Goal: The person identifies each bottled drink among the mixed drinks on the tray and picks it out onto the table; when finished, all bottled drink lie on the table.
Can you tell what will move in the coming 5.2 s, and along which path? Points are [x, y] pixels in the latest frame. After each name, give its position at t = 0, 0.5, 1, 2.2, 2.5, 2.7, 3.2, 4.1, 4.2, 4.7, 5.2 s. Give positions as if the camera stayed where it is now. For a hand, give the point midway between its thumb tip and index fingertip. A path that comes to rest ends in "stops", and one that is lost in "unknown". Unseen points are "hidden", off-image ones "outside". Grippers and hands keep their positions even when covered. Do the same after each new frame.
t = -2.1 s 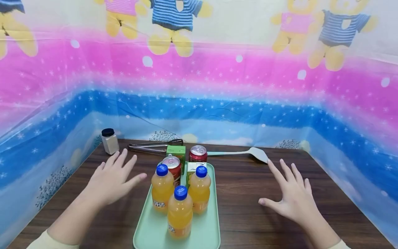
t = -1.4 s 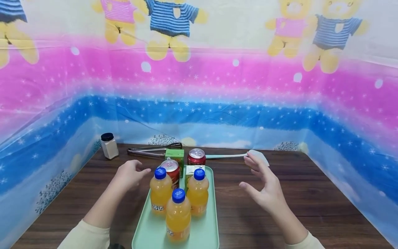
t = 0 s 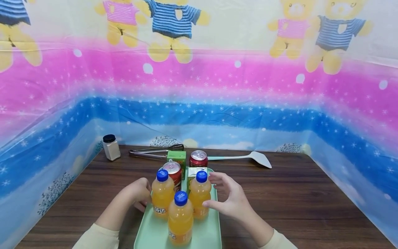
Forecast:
orange soda bottle with blue cap: [200, 196] [200, 196] [200, 195] [202, 192] [204, 192] [210, 192] [223, 188] [232, 176] [232, 176] [231, 169] [231, 167]
right hand: [203, 184] [196, 183] [195, 183] [197, 179] [201, 180] [206, 180] [219, 176] [228, 165] [227, 164] [226, 158] [227, 157]

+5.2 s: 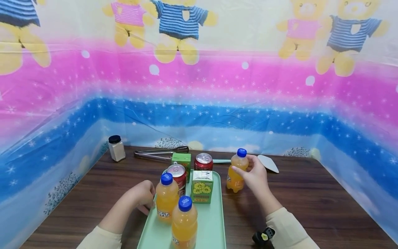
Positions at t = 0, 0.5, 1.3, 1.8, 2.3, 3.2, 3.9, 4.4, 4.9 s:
right hand: [233, 160] [236, 160] [238, 160] [240, 162] [243, 169] [238, 177] [229, 186] [220, 190] [209, 192]

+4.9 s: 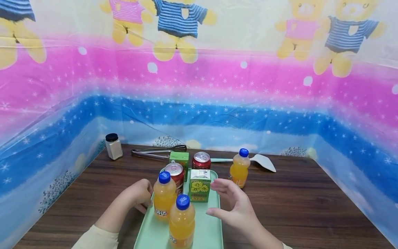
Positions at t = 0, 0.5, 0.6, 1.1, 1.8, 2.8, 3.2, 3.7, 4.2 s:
orange soda bottle with blue cap: [182, 222] [182, 222] [182, 222] [182, 222] [182, 222] [182, 222] [185, 219] [196, 218] [208, 221]
right hand: [207, 191] [197, 193] [195, 193] [187, 198] [180, 205] [178, 206] [181, 203] [191, 201] [203, 206]

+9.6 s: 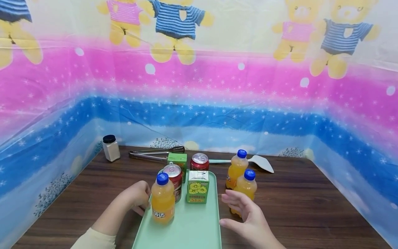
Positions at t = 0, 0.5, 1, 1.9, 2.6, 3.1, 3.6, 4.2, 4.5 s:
right hand: [218, 200] [202, 195] [190, 190] [173, 185] [164, 184] [160, 185] [159, 185] [161, 184] [165, 187]

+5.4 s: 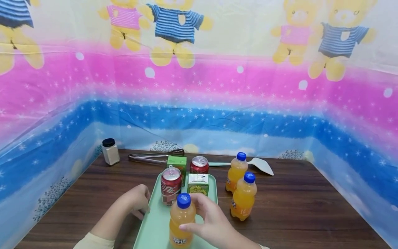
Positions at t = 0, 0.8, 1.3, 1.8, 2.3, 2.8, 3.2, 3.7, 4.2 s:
orange soda bottle with blue cap: [183, 222] [197, 235] [206, 239] [220, 238] [236, 233] [251, 233] [254, 233] stops
right hand: [179, 204] [194, 215] [204, 219] [217, 219] [233, 213] [246, 214] stops

